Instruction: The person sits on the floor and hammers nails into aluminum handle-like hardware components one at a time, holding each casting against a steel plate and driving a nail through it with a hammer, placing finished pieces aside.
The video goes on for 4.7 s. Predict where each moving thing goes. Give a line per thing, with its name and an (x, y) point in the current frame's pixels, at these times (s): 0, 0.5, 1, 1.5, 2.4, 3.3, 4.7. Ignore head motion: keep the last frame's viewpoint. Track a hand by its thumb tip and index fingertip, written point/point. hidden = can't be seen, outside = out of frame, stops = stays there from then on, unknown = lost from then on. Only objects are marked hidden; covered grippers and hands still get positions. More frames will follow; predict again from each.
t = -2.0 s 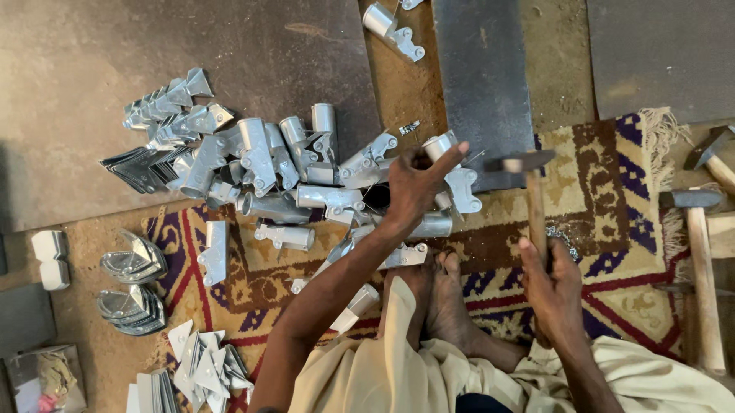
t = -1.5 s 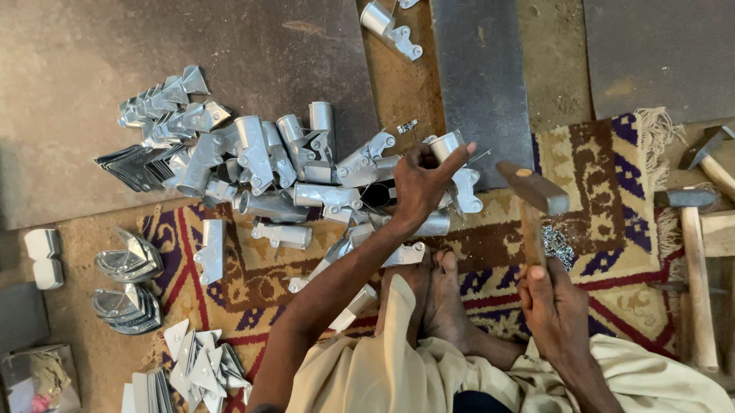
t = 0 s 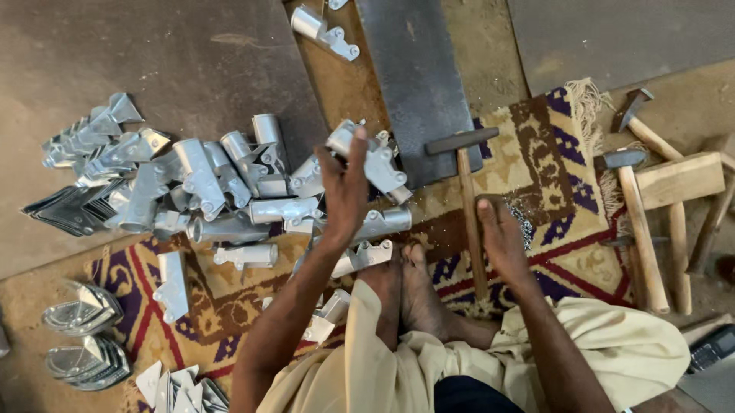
wooden-handled cross-peen hammer: (467, 189) (468, 188) (468, 188) (468, 188) (496, 187) (511, 215) (482, 194)
aluminum tube handle with lobed bracket: (370, 159) (374, 157) (369, 149) (373, 143) (395, 143) (403, 143) (405, 139)
left hand: (360, 137)/(357, 143) (367, 146)/(362, 141) (360, 144)/(362, 139) (368, 142)/(363, 133) (388, 140)/(383, 138) (401, 138)/(391, 147) (401, 129)/(392, 134)
right hand: (487, 204)/(480, 212) (514, 234)/(524, 228) (521, 241)/(529, 236) (508, 215)/(527, 191) (488, 225)/(489, 242) (496, 242)/(503, 249) (486, 233)/(490, 249)

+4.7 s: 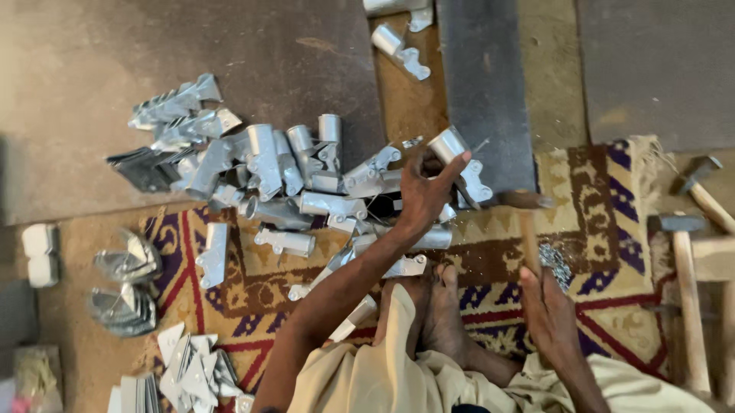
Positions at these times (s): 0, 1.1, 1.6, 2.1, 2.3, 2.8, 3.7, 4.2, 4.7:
wooden-handled cross-peen hammer: (527, 232) (530, 215) (573, 216) (513, 211) (512, 211) (512, 214) (512, 214) (512, 214) (552, 215)
aluminum tube handle with lobed bracket: (462, 164) (450, 123) (453, 131) (401, 113) (376, 72) (372, 12) stops
aluminum tube handle with lobed bracket: (330, 138) (330, 138) (330, 138) (330, 138) (330, 138) (312, 142) (421, 167) (426, 173) (452, 173)
left hand: (463, 153)/(451, 157) (453, 112)/(447, 117) (457, 121)/(450, 131) (398, 91)/(402, 109) (375, 49)/(372, 62) (344, 132)/(329, 111) (406, 174)/(402, 151) (415, 167)/(413, 164) (440, 169)/(438, 172)
right hand: (524, 271)/(526, 288) (526, 261)/(518, 287) (539, 260)/(532, 267) (512, 250)/(504, 274) (529, 242)/(508, 262) (548, 276)/(554, 272) (571, 267)/(575, 256) (486, 217)/(539, 182) (539, 263)/(533, 280)

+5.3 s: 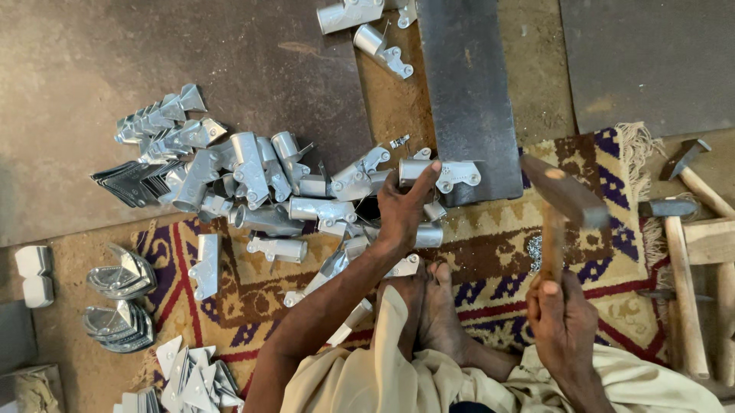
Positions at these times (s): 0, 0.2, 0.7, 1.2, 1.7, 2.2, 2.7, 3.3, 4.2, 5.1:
wooden-handled cross-peen hammer: (556, 224) (509, 213) (520, 212) (536, 214) (527, 219) (507, 223) (523, 217) (513, 205) (513, 205) (532, 230)
aluminum tube handle with lobed bracket: (441, 173) (439, 173) (440, 172) (439, 173) (439, 174) (439, 173) (438, 173) (415, 163) (420, 168) (461, 171)
left hand: (434, 168)/(426, 170) (436, 166)/(428, 167) (437, 166)/(428, 165) (437, 170)/(426, 170) (438, 169)/(429, 173) (439, 166)/(427, 164) (438, 168)/(426, 166) (405, 162)/(399, 155) (407, 168)/(395, 164) (432, 170)/(434, 177)
right hand: (544, 279)/(529, 286) (527, 259)/(523, 268) (530, 262)/(526, 279) (536, 267)/(535, 274) (526, 261)/(532, 268) (517, 274)/(520, 283) (526, 266)/(520, 282) (539, 252)/(548, 249) (491, 202)/(525, 172) (532, 271)/(525, 291)

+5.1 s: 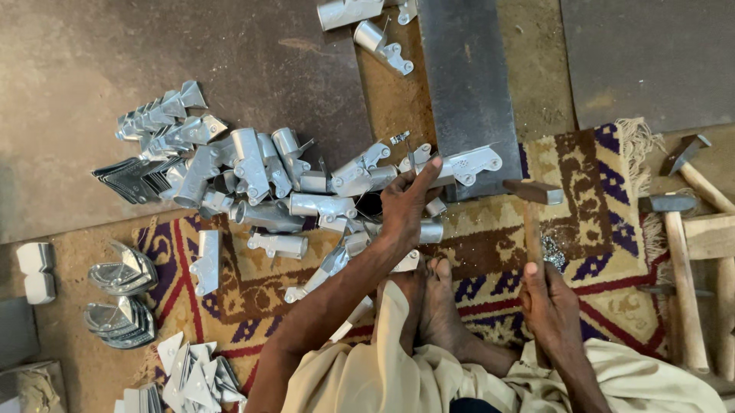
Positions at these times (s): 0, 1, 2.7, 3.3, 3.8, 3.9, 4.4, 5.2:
wooden-handled cross-peen hammer: (532, 226) (520, 222) (519, 197) (519, 197) (533, 216) (520, 220) (494, 214) (617, 244)
aluminum tube handle with lobed bracket: (462, 166) (465, 170) (414, 171) (423, 175) (446, 176) (447, 176) stops
left hand: (432, 166)/(434, 174) (447, 169)/(440, 180) (410, 157)/(410, 153) (424, 155)/(414, 161) (451, 152)/(432, 167) (452, 154)/(433, 171) (459, 156)/(434, 174) (463, 155)/(436, 166)
right hand: (532, 266)/(525, 287) (509, 259)/(517, 266) (572, 257)/(576, 240) (476, 216)/(517, 186) (529, 252)/(524, 271) (526, 256)/(518, 278) (509, 252)/(506, 269) (553, 272)/(540, 273)

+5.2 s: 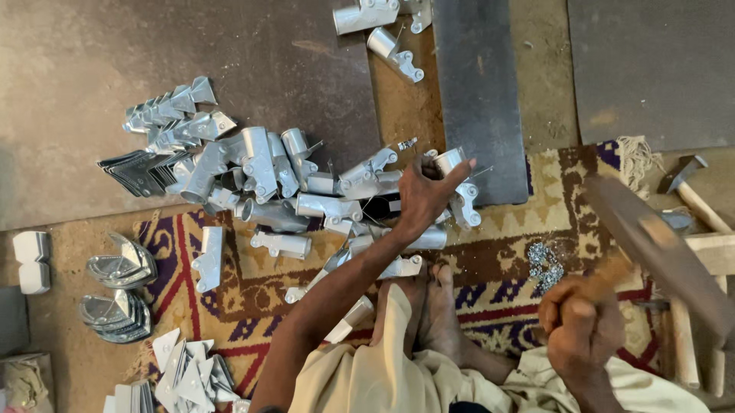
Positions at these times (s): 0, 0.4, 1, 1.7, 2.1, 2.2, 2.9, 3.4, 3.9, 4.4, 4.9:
wooden-handled cross-peen hammer: (626, 262) (511, 220) (509, 214) (509, 214) (509, 214) (507, 216) (545, 250) (511, 224) (513, 234) (503, 214) (503, 220)
aluminum tube handle with lobed bracket: (459, 187) (454, 182) (420, 159) (423, 158) (433, 159) (442, 162) (448, 165) (449, 164) (450, 166) (355, 94) (336, 59)
left hand: (471, 166)/(443, 175) (454, 177)/(440, 169) (417, 146)/(412, 146) (422, 147)/(419, 147) (433, 154)/(423, 151) (440, 155)/(428, 151) (451, 157)/(437, 161) (453, 154)/(438, 156) (450, 157)/(435, 155) (346, 78)/(347, 89) (456, 197)/(426, 147)
right hand: (557, 286)/(544, 287) (508, 248)/(497, 264) (539, 259)/(541, 256) (500, 217)/(506, 211) (489, 228)/(523, 213) (496, 240)/(517, 239) (530, 272)/(520, 278) (509, 259)/(511, 277) (512, 267)/(512, 279) (500, 235)/(492, 254) (529, 270)/(539, 270)

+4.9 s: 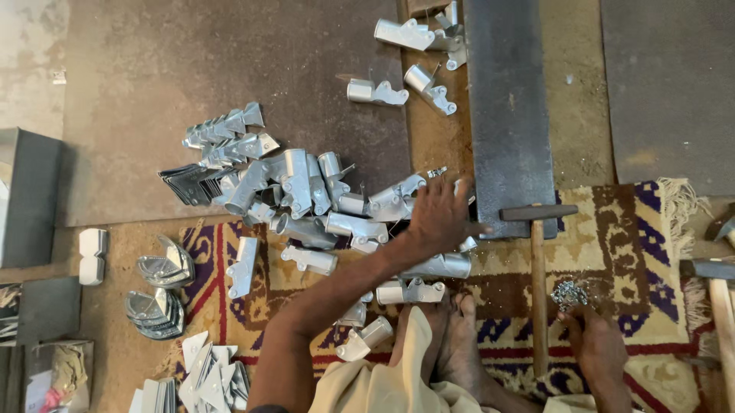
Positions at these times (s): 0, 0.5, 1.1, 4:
aluminum tube handle with lobed bracket: (459, 206) (456, 202) (435, 196) (525, 160)
left hand: (487, 229)/(459, 178) (471, 234)/(460, 191) (419, 194)/(420, 179) (541, 242)/(516, 118)
right hand: (563, 312)/(575, 313) (567, 326)/(572, 322) (531, 257)/(541, 248) (560, 303)/(567, 298)

